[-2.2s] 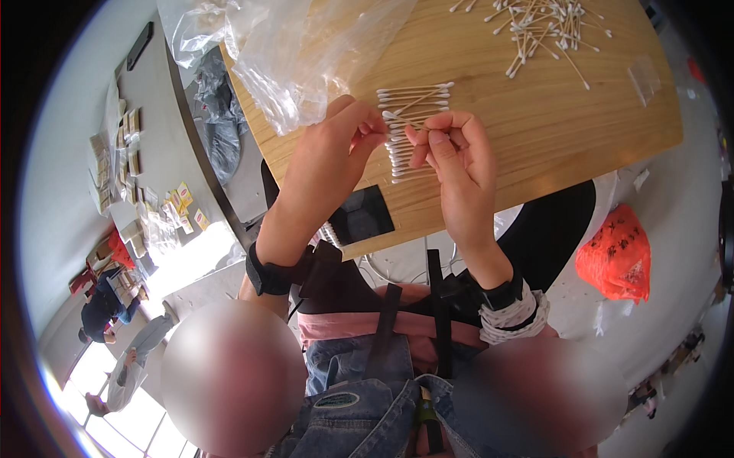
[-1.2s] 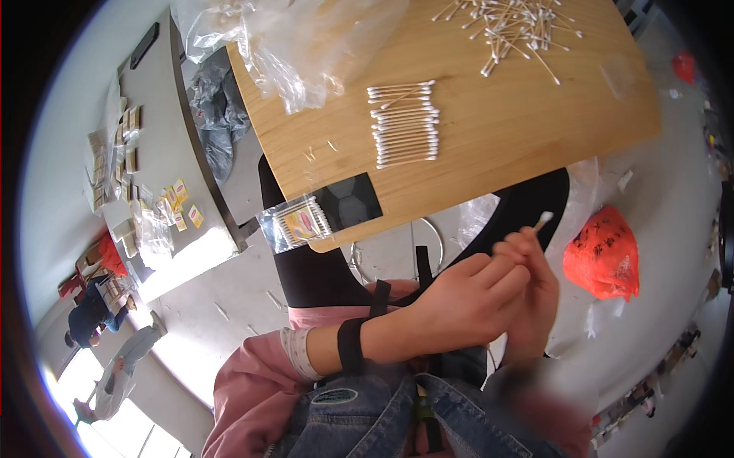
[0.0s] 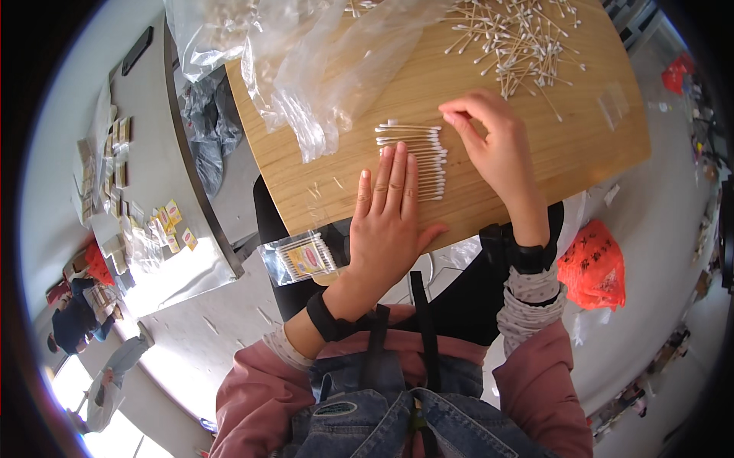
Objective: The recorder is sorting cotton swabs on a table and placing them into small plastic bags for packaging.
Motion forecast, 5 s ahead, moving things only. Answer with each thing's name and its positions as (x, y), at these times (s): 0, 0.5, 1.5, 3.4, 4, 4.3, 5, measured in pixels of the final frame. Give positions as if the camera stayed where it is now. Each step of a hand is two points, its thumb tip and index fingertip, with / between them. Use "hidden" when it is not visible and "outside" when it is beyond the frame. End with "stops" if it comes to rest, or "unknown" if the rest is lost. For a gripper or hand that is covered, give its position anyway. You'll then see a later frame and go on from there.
row of cotton swabs: (415, 171) (419, 177) (424, 181) (425, 182) stops
left hand: (444, 226)/(408, 155) (434, 204)/(385, 121) unknown
right hand: (449, 114)/(451, 112) (463, 133)/(453, 114) (461, 194)/(452, 195) (470, 170)/(452, 166) (468, 169)/(451, 161) (469, 169)/(453, 157) (450, 151)/(448, 142)

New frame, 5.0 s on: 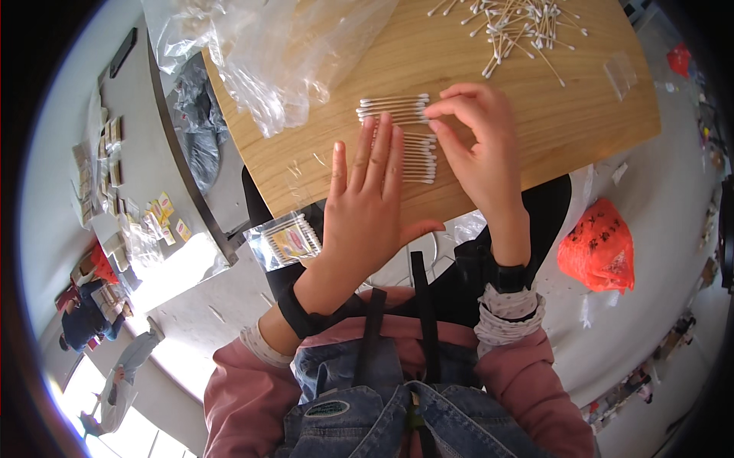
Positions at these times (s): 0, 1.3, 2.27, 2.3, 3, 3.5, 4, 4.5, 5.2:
small bunch of cotton swabs: (393, 109) (402, 87) stops
right hand: (439, 120)/(434, 109) (462, 120)/(457, 102) (407, 149)/(404, 138) (412, 148)/(409, 137) (564, 227)/(568, 220) (608, 195)/(600, 161) (508, 163)/(474, 101) (551, 176)/(505, 111) (498, 154)/(504, 117)

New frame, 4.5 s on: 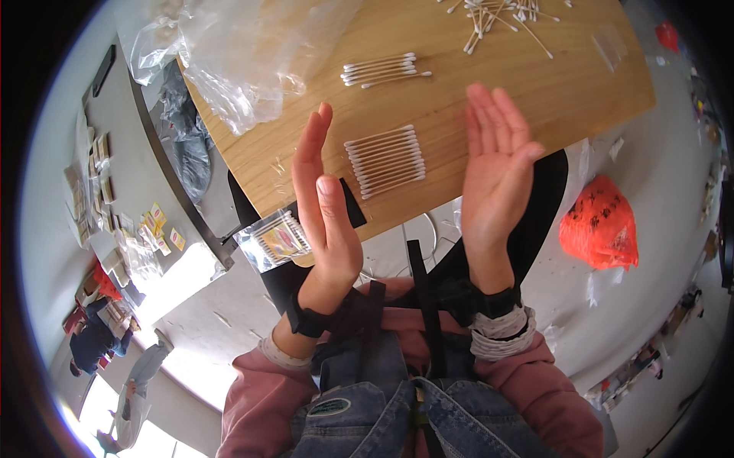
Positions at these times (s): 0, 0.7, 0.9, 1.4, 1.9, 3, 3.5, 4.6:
row of cotton swabs: (385, 161) (385, 161) (375, 167) (351, 189) (328, 196) (320, 206) (311, 219) hidden
small clear bag with yellow label: (273, 239) (273, 239) (273, 239) (273, 239) (273, 239) (307, 211) (314, 209) hidden
left hand: (324, 176)/(314, 113) (420, 201)/(365, 117) (399, 201)/(350, 130) (295, 256)/(263, 206) (318, 218)/(291, 165) (260, 180)/(272, 206) (268, 177)/(284, 204) (270, 178)/(283, 204)
right hand: (545, 150)/(492, 87) (488, 132)/(491, 93) (400, 115)/(418, 58) (368, 119)/(343, 72) (347, 136)/(318, 94) (335, 138)/(305, 102) (323, 154)/(292, 121) (278, 186)/(252, 154)

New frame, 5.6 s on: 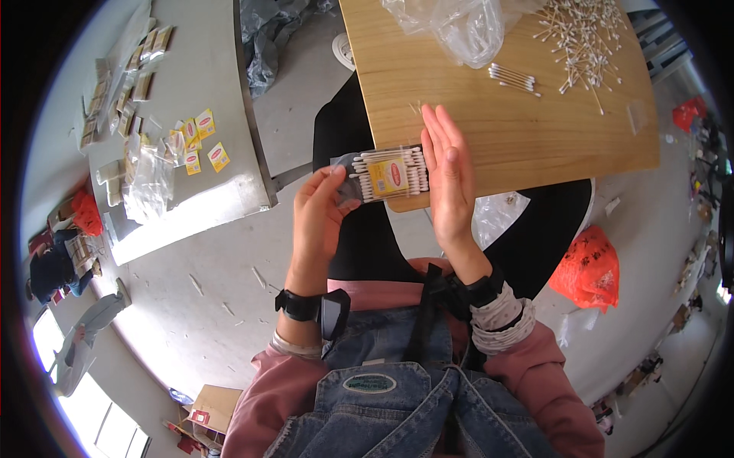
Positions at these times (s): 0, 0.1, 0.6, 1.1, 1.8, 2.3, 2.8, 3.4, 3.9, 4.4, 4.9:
small bunch of cotton swabs: (513, 78) (513, 78) (513, 78) (513, 78) (513, 78) (513, 78) (513, 78) (513, 78) (513, 78) (513, 78) (525, 100)
left hand: (337, 165)/(346, 163) (337, 172)/(346, 171) (342, 172)/(358, 163) (351, 171)/(363, 165) (369, 168)/(368, 173) (365, 169)/(365, 179) (350, 170)/(360, 174) (354, 170)/(351, 164) (396, 198)/(393, 143) (397, 197)/(398, 143) (556, 84)/(556, 66)

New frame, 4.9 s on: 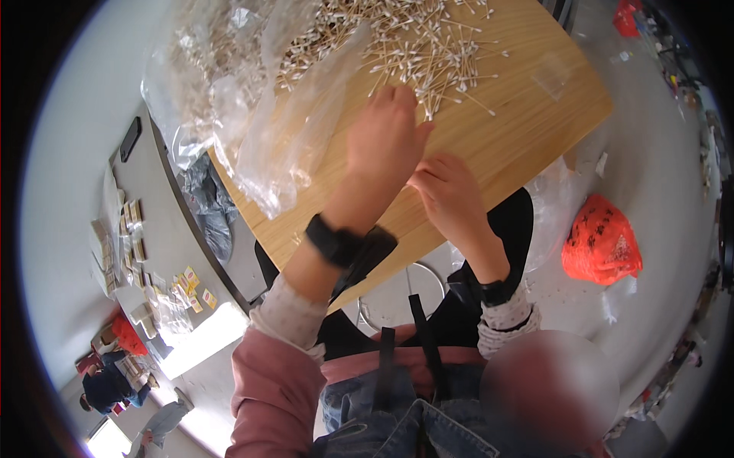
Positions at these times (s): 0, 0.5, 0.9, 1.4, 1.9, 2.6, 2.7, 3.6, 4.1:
small bunch of cotton swabs: (380, 176) (402, 189) (356, 217) (363, 206) (365, 208) (371, 205) (372, 205) (360, 211) (363, 211)
handful of cotton swabs: hidden (404, 133) (348, 197) (359, 203) (362, 207) (368, 205) (368, 204) (357, 209) (359, 206)
left hand: (418, 125)/(407, 107) (384, 154)/(382, 149) (354, 227)/(335, 191) (358, 228)/(339, 192) (357, 232)/(354, 212) (358, 229)/(352, 211) (357, 228)/(350, 211) (353, 227)/(346, 214) (353, 227)/(343, 212)
right hand: (418, 185)/(408, 179) (421, 188)/(412, 181) (375, 224)/(356, 199) (390, 203)/(360, 177) (367, 183)/(362, 183) (533, 165)/(534, 160) (536, 168)/(534, 158) (390, 193)/(390, 191) (398, 183)/(394, 180)

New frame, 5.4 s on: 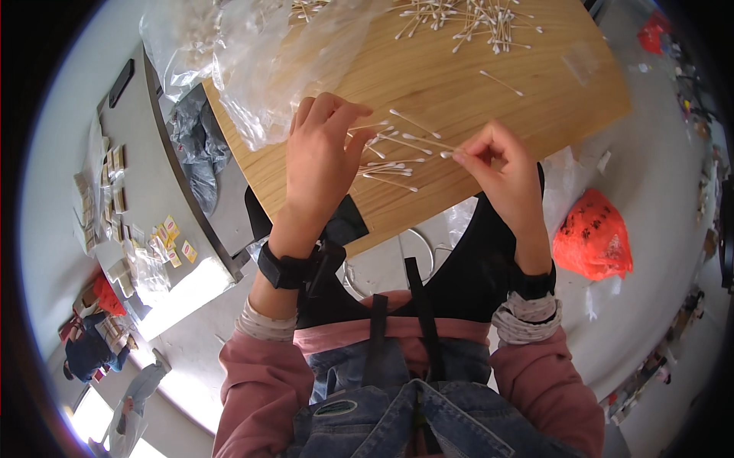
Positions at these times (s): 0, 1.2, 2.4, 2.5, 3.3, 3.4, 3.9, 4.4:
small bunch of cotton swabs: (388, 168) (388, 168) (386, 152) (383, 151) (389, 154) (380, 149) (409, 161) (406, 140)
handful of cotton swabs: (392, 137) (392, 137) (385, 149) (382, 149) (383, 137) (380, 147) (410, 157) (407, 135)
single cotton swab: (461, 155) (487, 284) hidden hidden hidden hidden hidden hidden
single cotton swab: (501, 82) (501, 82) (501, 82) (501, 82) (501, 82) (501, 82) (505, 98) hidden
left hand: (375, 135)/(373, 120) (469, 273)/(472, 257) (361, 167)/(360, 145) (357, 167)/(357, 148) (368, 179)/(373, 171) (371, 176)/(374, 165) (440, 201)/(396, 135) (442, 169)/(388, 109)
right hand: (456, 153)/(474, 155) (497, 297)/(513, 290) (413, 160)/(413, 140) (414, 158)/(416, 145) (419, 117)/(418, 114) (409, 138)/(400, 135) (509, 100)/(508, 89) (444, 99)/(433, 74)

